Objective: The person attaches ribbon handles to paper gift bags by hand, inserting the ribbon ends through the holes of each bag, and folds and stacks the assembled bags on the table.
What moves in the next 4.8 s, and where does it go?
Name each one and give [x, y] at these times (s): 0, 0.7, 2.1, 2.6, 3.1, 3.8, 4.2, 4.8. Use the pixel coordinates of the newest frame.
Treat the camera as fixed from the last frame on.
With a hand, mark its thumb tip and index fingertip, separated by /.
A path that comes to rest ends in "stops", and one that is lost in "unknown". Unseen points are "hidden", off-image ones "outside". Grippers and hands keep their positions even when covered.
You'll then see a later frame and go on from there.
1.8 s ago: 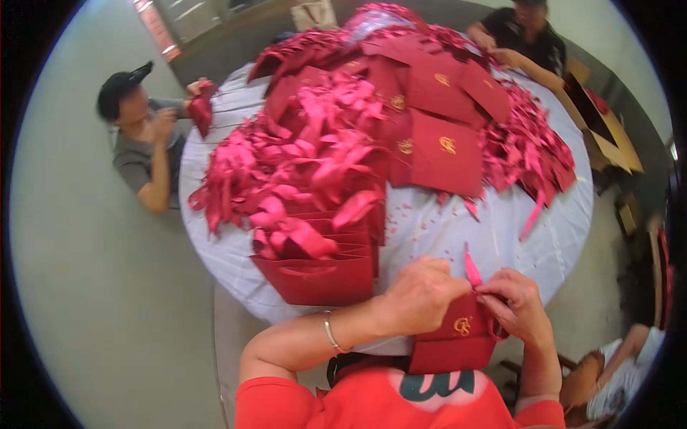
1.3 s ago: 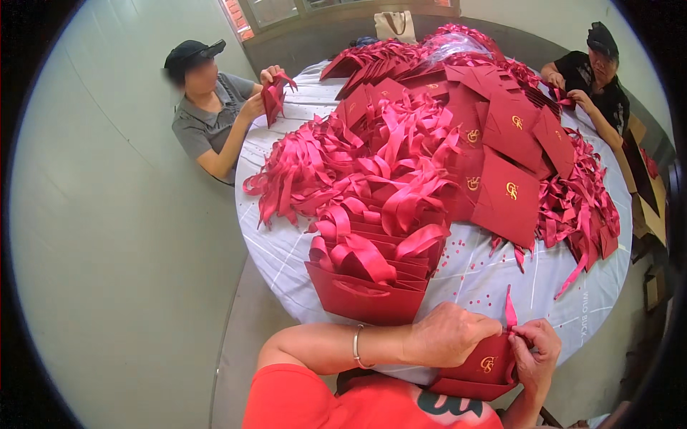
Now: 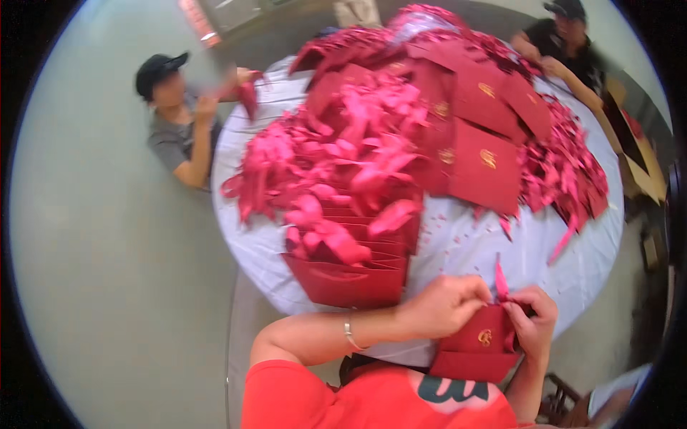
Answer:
left hand: [478, 306]/[483, 298] [466, 305]/[475, 308] [464, 308]/[480, 296] [466, 315]/[483, 300] [468, 315]/[483, 303] [475, 322]/[482, 304] [476, 327]/[488, 307] [469, 333]/[479, 323]
right hand: [507, 304]/[510, 298] [508, 305]/[513, 298] [501, 313]/[501, 302] [500, 315]/[499, 305] stops

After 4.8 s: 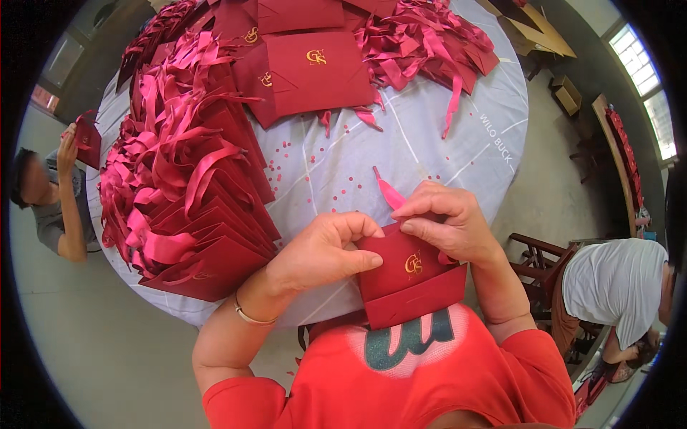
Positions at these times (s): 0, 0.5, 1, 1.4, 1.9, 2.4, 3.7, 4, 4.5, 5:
pink satin ribbon: [399, 204] [397, 205] [399, 201] [400, 201] [414, 213] [413, 214] [394, 188] [433, 240] [419, 261] [408, 270]
left hand: [381, 261]/[387, 243] [375, 260]/[382, 247] [376, 255]/[385, 241] [382, 253]/[388, 240] [376, 246]/[379, 243] [379, 253]/[379, 243] [380, 253]/[384, 238] [374, 249]/[371, 233] [363, 258]/[352, 243] [367, 261]/[367, 232]
right hand: [406, 228]/[401, 216] [403, 230]/[398, 218] [402, 228]/[396, 216] [407, 226]/[400, 215] [414, 246]/[414, 232] [406, 250]/[409, 241] [389, 242]/[395, 233] [384, 224]/[377, 218] [376, 249]/[355, 241] [364, 210]/[362, 194]

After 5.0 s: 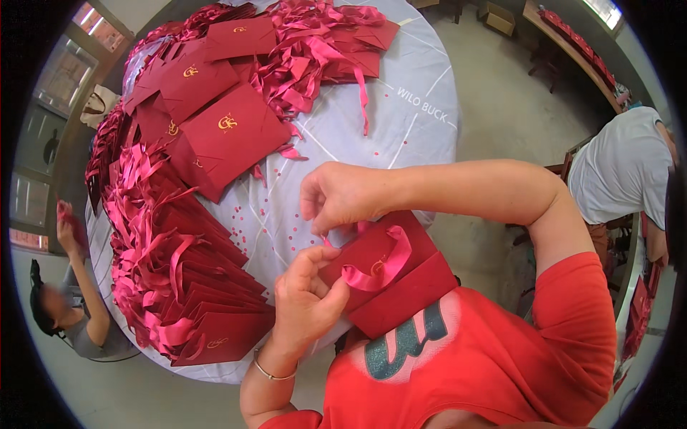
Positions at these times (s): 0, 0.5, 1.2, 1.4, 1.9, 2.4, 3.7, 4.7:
pink satin ribbon: [386, 270] [384, 260] [372, 256] [372, 242] [384, 242] [386, 247] [364, 235] [366, 237]
left hand: [344, 279]/[332, 254] [343, 278]/[336, 252] [345, 260]/[348, 246] [346, 261]/[345, 252] [351, 262]/[347, 256] [353, 262]/[350, 255] [348, 258]/[344, 239] [349, 263]/[345, 246]
right hand: [321, 236]/[317, 221] [365, 196]/[375, 193] [399, 246]/[399, 235] [389, 224]/[391, 218] [329, 201]/[344, 191] [317, 207]/[323, 204] [326, 147]/[330, 147] [314, 170]/[332, 168]

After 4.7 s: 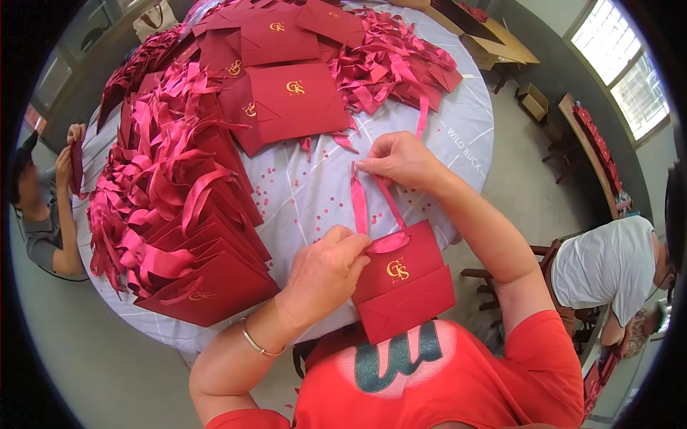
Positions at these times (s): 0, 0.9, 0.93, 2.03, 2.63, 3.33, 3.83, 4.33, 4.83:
red paper gift bag with gold logo: [399, 281] [405, 275] [404, 274] [401, 275] [460, 174] [389, 254] [382, 261] stops
pink satin ribbon: [385, 242] [393, 233] [393, 232] [386, 235] [402, 143] [366, 175] [360, 186] stops
pink satin ribbon: hidden hidden hidden hidden hidden hidden hidden [353, 93] [442, 104]
left hand: [364, 261]/[367, 242] [382, 254]/[388, 235] [382, 254]/[388, 235] [364, 238]/[369, 220] [343, 221]/[343, 200] [345, 224]/[348, 211] [358, 240]/[362, 220] stops
right hand: [357, 165]/[372, 170] [352, 157]/[363, 159] [352, 157]/[363, 158] [445, 287]/[441, 282] [488, 199]/[487, 183] [391, 306]/[375, 292] [406, 132]/[407, 124] [353, 97]/[355, 92] [498, 128]/[493, 120]

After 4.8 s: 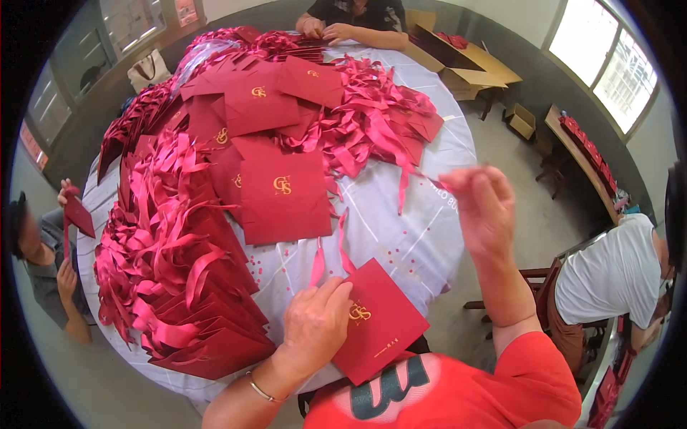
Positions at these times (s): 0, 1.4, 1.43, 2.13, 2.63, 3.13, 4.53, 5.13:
red paper gift bag with gold logo: [369, 321] [370, 328] [370, 328] [372, 329] [372, 332] [375, 335] [381, 335] [382, 334]
pink satin ribbon: [345, 253] [348, 256] [348, 256] [348, 257] [349, 260] [352, 256] [324, 274] [326, 273]
pink satin ribbon: [413, 172] [423, 254] [422, 254] [417, 243] [417, 247] [414, 236] [417, 317] [408, 284]
left hand: [348, 303]/[350, 287] [359, 287]/[363, 285] [359, 288]/[363, 287] [358, 283]/[363, 286] [359, 288]/[362, 290] [363, 290]/[367, 289] [374, 305]/[360, 294] [375, 297]/[368, 293]
right hand: [471, 187]/[465, 181] [383, 310]/[385, 301] [384, 309]/[387, 301] [384, 290]/[381, 284] [387, 302]/[386, 292] [380, 296]/[381, 285] [360, 285]/[351, 276] [340, 223]/[339, 217]

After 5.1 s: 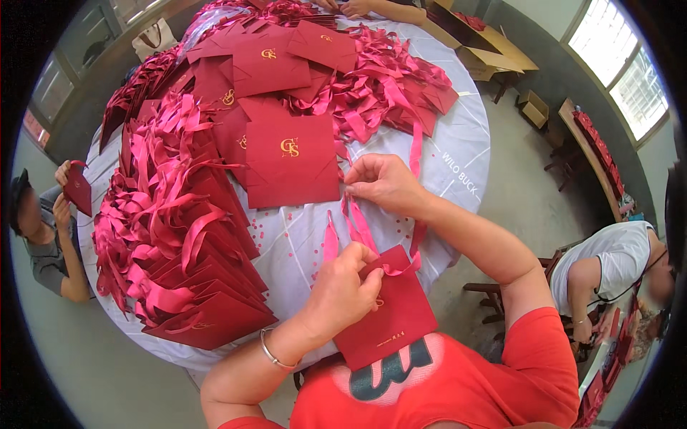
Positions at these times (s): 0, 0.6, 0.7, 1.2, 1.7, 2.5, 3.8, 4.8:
red paper gift bag with gold logo: [384, 308] [382, 310] [382, 311] [381, 310] [380, 311] [378, 311] [390, 296] [401, 298]
pink satin ribbon: [331, 240] [331, 238] [330, 238] [331, 235] [331, 235] [333, 233] [368, 215] [376, 213]
pink satin ribbon: [413, 257] [411, 249] [408, 247] [393, 250] [387, 241] [411, 217] [395, 232] [401, 230]
left hand: [379, 269]/[372, 263] [377, 267]/[373, 263] [374, 266]/[372, 262] [378, 261]/[375, 261] [380, 259]/[376, 262] [381, 260]/[374, 264] [345, 260]/[359, 262] [357, 262]/[365, 253]
right hand: [348, 190]/[347, 184] [379, 180]/[382, 189] [404, 197]/[413, 214] [386, 230]/[389, 237] [382, 252]/[380, 232] [427, 182]/[439, 143] [405, 249]/[410, 241] [412, 245]/[416, 238]

